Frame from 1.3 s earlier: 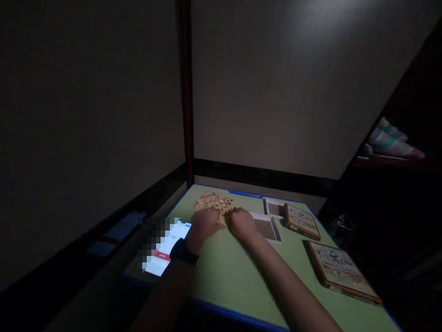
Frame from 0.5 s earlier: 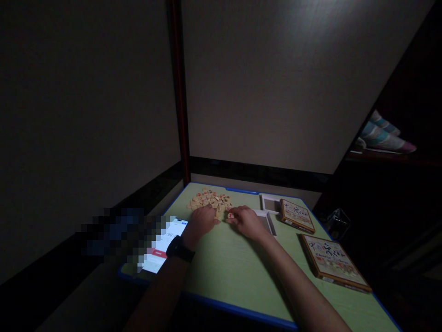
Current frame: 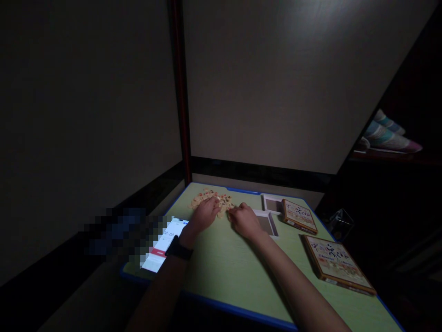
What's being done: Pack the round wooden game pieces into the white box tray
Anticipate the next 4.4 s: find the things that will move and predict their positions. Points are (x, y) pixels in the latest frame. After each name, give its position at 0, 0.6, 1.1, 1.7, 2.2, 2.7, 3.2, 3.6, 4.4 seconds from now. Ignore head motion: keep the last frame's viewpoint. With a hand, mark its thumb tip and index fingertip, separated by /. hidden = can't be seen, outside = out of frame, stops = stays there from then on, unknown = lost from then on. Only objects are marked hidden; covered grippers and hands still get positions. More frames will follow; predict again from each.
round wooden game piece: (218, 200) (219, 215) (222, 219) stops
left hand: (218, 208)/(220, 205) (217, 219)/(222, 217) (220, 221)/(223, 223) (214, 215)/(216, 214) (208, 212)/(211, 214) (210, 214)/(214, 214) (214, 212)/(218, 210) (214, 212)/(219, 211) (217, 214)/(218, 213)
right hand: (233, 217)/(231, 220) (233, 216)/(232, 216) (232, 218)/(231, 221) (232, 216)/(229, 218) (222, 212)/(221, 215) (230, 213)/(224, 213) (225, 209)/(223, 212) stops

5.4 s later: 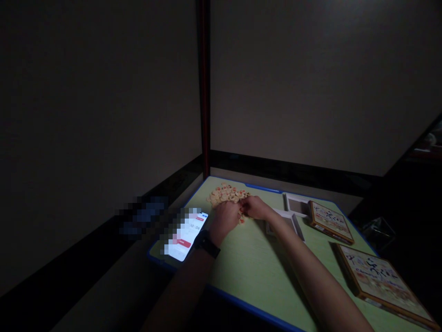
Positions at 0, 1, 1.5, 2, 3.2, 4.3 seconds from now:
left hand: (236, 212)/(238, 212) (238, 211)/(237, 213) (237, 212)/(238, 212) (240, 210)/(244, 209) (257, 235)/(258, 235) (257, 234)/(258, 232)
right hand: (246, 210)/(240, 212) (245, 211)/(241, 214) (246, 210)/(241, 214) (252, 206)/(247, 209) (271, 227)/(269, 227) (268, 229)/(264, 227)

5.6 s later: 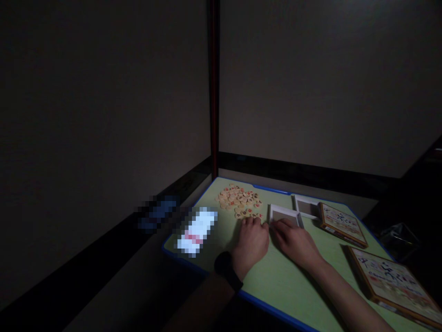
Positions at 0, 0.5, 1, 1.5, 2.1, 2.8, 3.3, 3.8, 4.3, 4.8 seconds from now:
left hand: (265, 233)/(265, 231) (264, 232)/(264, 231) (264, 231)/(263, 230) (262, 231)/(260, 229) (260, 228)/(260, 227) (232, 213)/(235, 214) (233, 211)/(238, 213) (233, 212)/(238, 213) (232, 213)/(237, 214) (231, 211)/(236, 210)

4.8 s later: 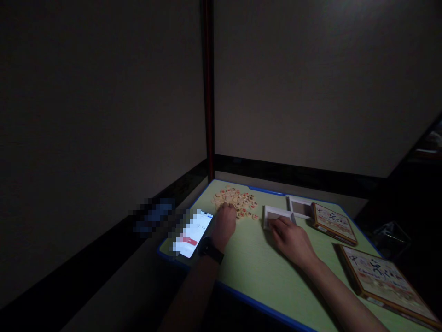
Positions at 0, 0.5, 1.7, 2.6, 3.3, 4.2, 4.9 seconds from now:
left hand: (227, 212)/(232, 211) (229, 212)/(237, 207) (229, 216)/(231, 216) (261, 227)/(259, 226) (266, 233)/(269, 222) (256, 229)/(255, 227) (256, 230)/(257, 226)
right hand: (273, 227)/(269, 226) (273, 227)/(268, 225) (273, 227)/(268, 226) (275, 225)/(270, 223) (224, 210)/(223, 210) (227, 208)/(217, 206) (224, 215)/(222, 213)

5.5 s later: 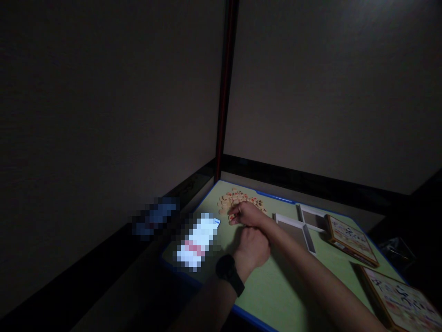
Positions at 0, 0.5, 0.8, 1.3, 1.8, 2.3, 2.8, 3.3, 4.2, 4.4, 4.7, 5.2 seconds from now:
left hand: (267, 241)/(264, 240) (272, 237)/(271, 221) (269, 241)/(270, 227) (265, 243)/(265, 237) (264, 241)/(264, 239) (221, 198)/(228, 198) (226, 204)/(226, 202) (217, 199)/(220, 200) (218, 199)/(221, 200) (221, 200)/(224, 197) (224, 200)/(224, 201) (221, 201)/(223, 203)
right hand: (231, 223)/(227, 217) (223, 211)/(221, 213) (230, 211)/(222, 211) (232, 212)/(225, 216) unknown

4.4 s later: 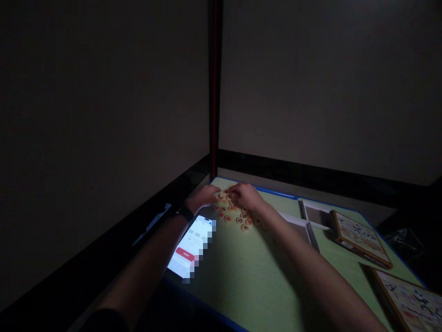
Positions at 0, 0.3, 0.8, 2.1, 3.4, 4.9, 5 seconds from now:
left hand: (217, 199)/(220, 196) (221, 199)/(220, 199) (216, 200)/(219, 202) (210, 203)/(211, 206) (250, 224)/(252, 224) (250, 236)/(251, 235) (251, 236)/(252, 236)
right hand: (234, 196)/(227, 195) (224, 197)/(222, 195) (229, 198)/(224, 198) (221, 207)/(218, 207) (243, 209)/(240, 211) (243, 210)/(239, 215) (242, 210)/(238, 216)

